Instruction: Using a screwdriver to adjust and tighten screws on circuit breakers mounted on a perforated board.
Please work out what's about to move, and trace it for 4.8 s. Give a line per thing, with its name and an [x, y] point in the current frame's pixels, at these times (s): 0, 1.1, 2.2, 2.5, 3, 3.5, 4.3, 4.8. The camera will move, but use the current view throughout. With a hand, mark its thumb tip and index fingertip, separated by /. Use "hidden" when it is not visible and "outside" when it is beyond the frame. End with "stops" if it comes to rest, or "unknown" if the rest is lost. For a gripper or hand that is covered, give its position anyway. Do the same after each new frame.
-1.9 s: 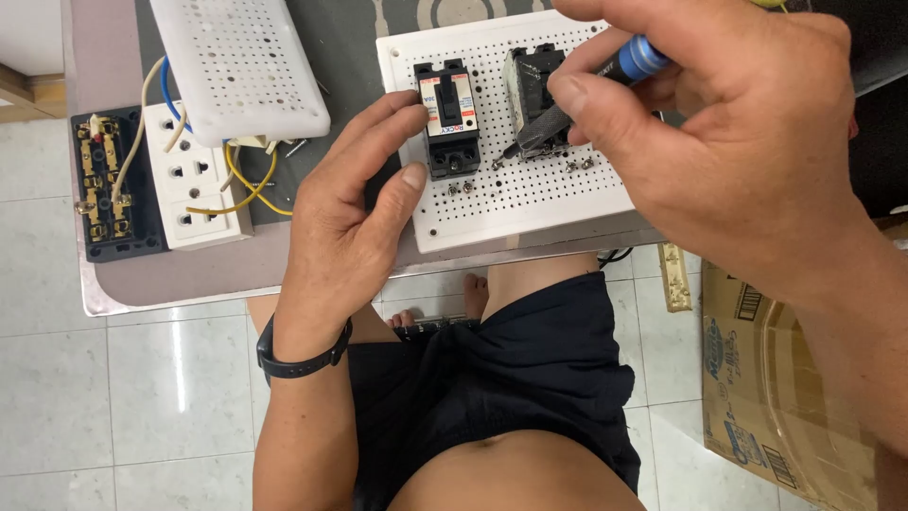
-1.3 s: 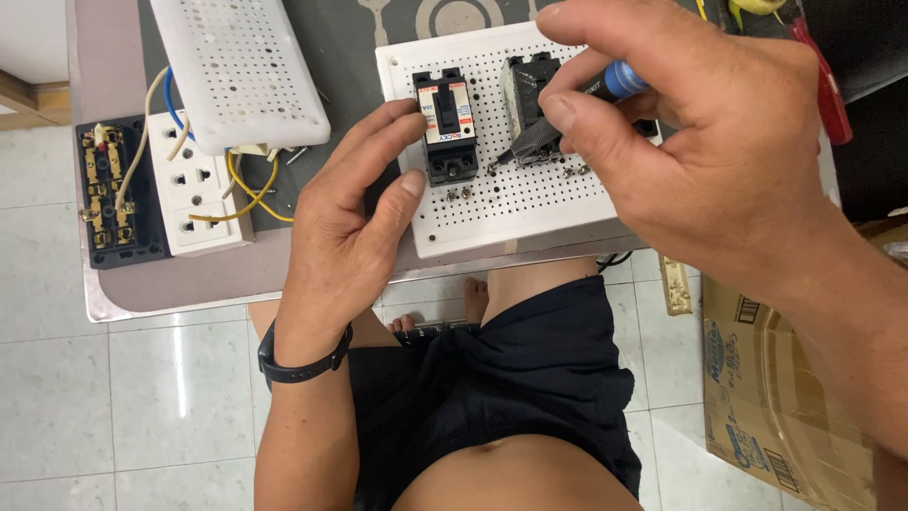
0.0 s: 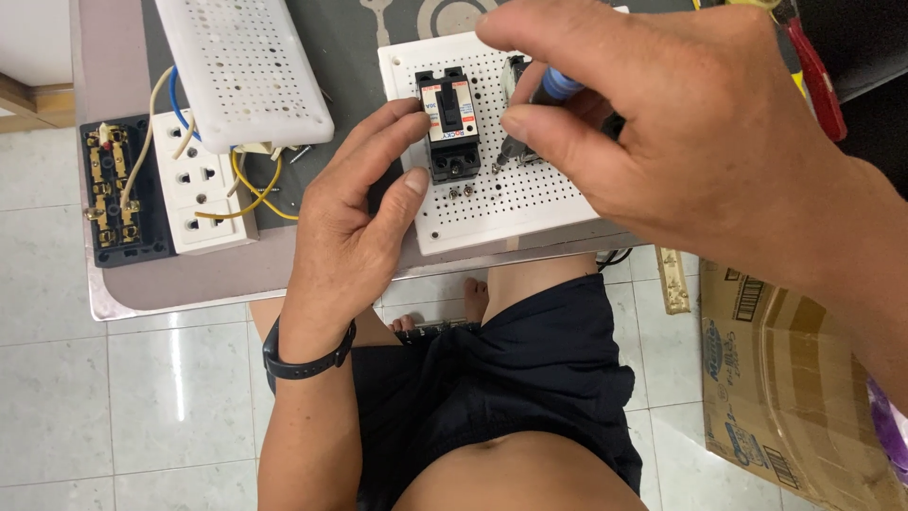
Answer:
black precision screwdriver with blue cap: [533, 116] [500, 151] [501, 148] [498, 147] [514, 121] [510, 131] [499, 133] [679, 113]
right hand: [523, 89]/[496, 45] [471, 78]/[518, 99] [480, 123]/[582, 58] [476, 118]/[550, 51] [504, 149]/[556, 69] [517, 145]/[540, 80] [488, 131]/[508, 126] [623, 82]/[685, 121]

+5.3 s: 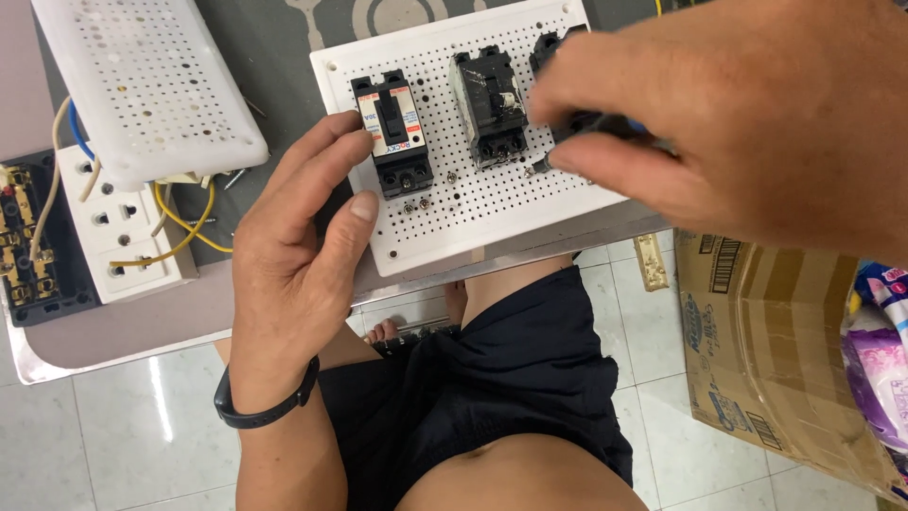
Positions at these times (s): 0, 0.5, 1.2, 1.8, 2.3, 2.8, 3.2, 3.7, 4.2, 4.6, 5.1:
black precision screwdriver with blue cap: [596, 135] [580, 114] [587, 114] [590, 118] [582, 130] [582, 117] [584, 122] [584, 118] [588, 125] [615, 114] [634, 87]
right hand: [562, 111]/[586, 86] [542, 108]/[557, 83] [530, 116]/[529, 70] [550, 125]/[556, 74] [561, 139]/[502, 51] [601, 104]/[516, 35] [564, 143]/[533, 53] [577, 115]/[534, 40] [566, 136]/[532, 42] [592, 94]/[569, 33] [604, 63]/[631, 81]

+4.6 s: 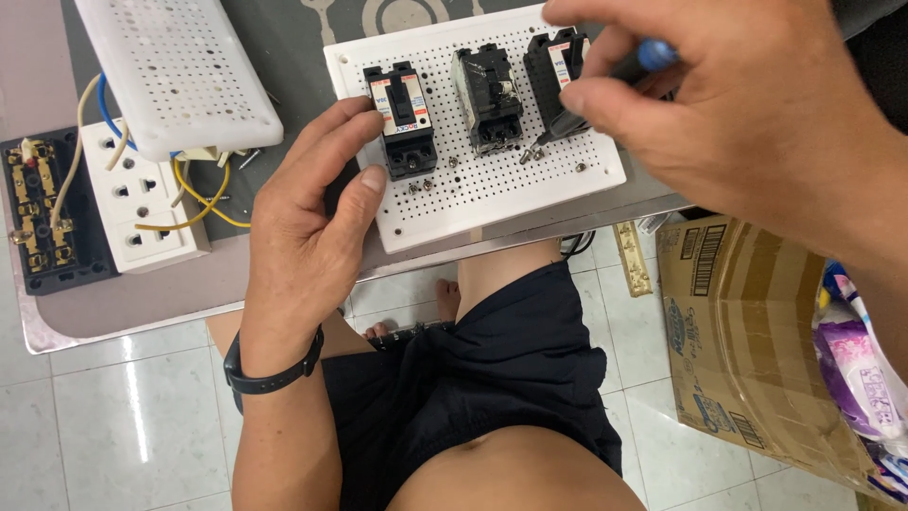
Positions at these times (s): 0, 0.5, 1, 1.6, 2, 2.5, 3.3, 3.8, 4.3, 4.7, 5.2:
black precision screwdriver with blue cap: [599, 94] [615, 73] [615, 79] [612, 90] [549, 103] [532, 114] [530, 113] [532, 111] [539, 119] [538, 128] [520, 142]
small metal screw: [524, 158] [519, 149] [521, 155] [504, 168] [458, 176] stops
right hand: [579, 76]/[559, 23] [589, 53]/[613, 68] [592, 49]/[617, 66] [574, 66]/[604, 77] [519, 92]/[506, 35] [504, 103]/[488, 43] [500, 100]/[485, 47] [501, 100]/[485, 51] [508, 105]/[493, 67] [509, 111]/[493, 68] [488, 131]/[464, 98]

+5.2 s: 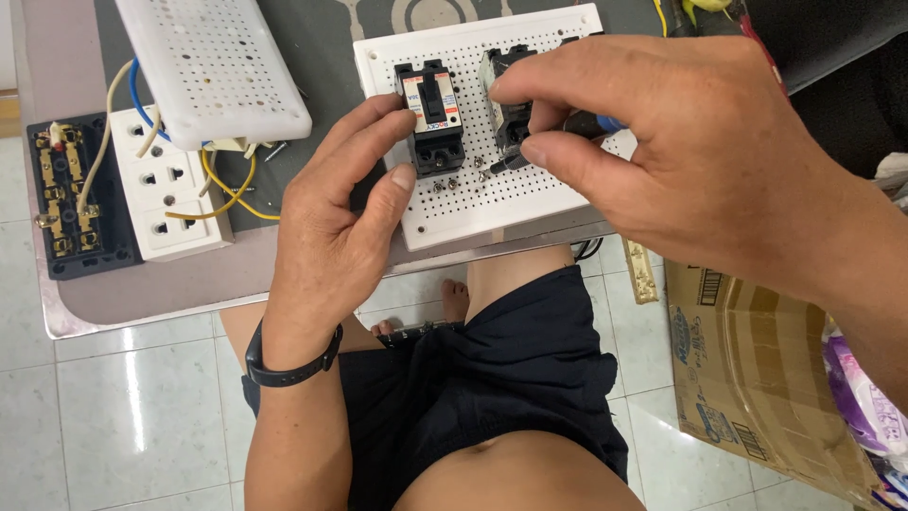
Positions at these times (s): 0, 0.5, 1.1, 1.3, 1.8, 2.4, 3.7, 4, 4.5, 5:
black precision screwdriver with blue cap: [556, 142] [534, 129] [512, 137] [524, 115] [526, 133] [502, 127] [504, 131] [511, 132] [498, 133] [573, 105]
small metal screw: [484, 176] [483, 175] [482, 176] [483, 176] [483, 175] [480, 176] [479, 177] [486, 175] [485, 175] [507, 98]
right hand: [524, 130]/[503, 96] [516, 112]/[491, 70] [498, 121]/[480, 95] [516, 116]/[512, 64] [501, 122]/[616, 95] [472, 110]/[452, 90] [469, 132]/[564, 93] [511, 140]/[568, 87] [487, 137]/[559, 72] [538, 115]/[626, 84]

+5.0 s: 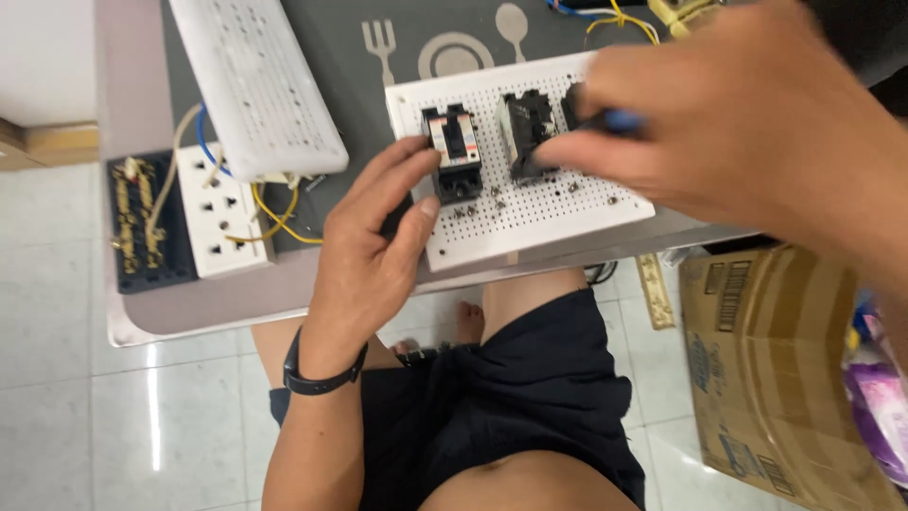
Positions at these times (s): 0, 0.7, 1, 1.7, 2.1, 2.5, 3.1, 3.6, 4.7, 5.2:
black precision screwdriver with blue cap: [582, 139] [736, 147] [727, 157] [718, 173] [735, 168] [810, 142] [692, 130] [769, 148] hidden hidden
white perforated board with three circuit breakers: [519, 159] [547, 151] [532, 167] [513, 181] [547, 159] [509, 174] [500, 170] [488, 168] [513, 162] [514, 168]
left hand: [431, 199]/[438, 155] [481, 159]/[434, 176] [450, 120]/[422, 132] [528, 88]/[599, 123] [527, 174]/[566, 77] [459, 241]/[418, 131] [464, 236]/[421, 136] [460, 238]/[402, 144] [471, 231]/[427, 128] [462, 240]/[420, 130]
right hand: [551, 148]/[628, 122] [735, 184]/[738, 169] [733, 195]/[747, 173] [748, 195]/[750, 185] [767, 184]/[763, 175] [828, 119]/outside [674, 133]/[686, 83] [712, 164]/[688, 129] [672, 85]/[656, 69] unknown

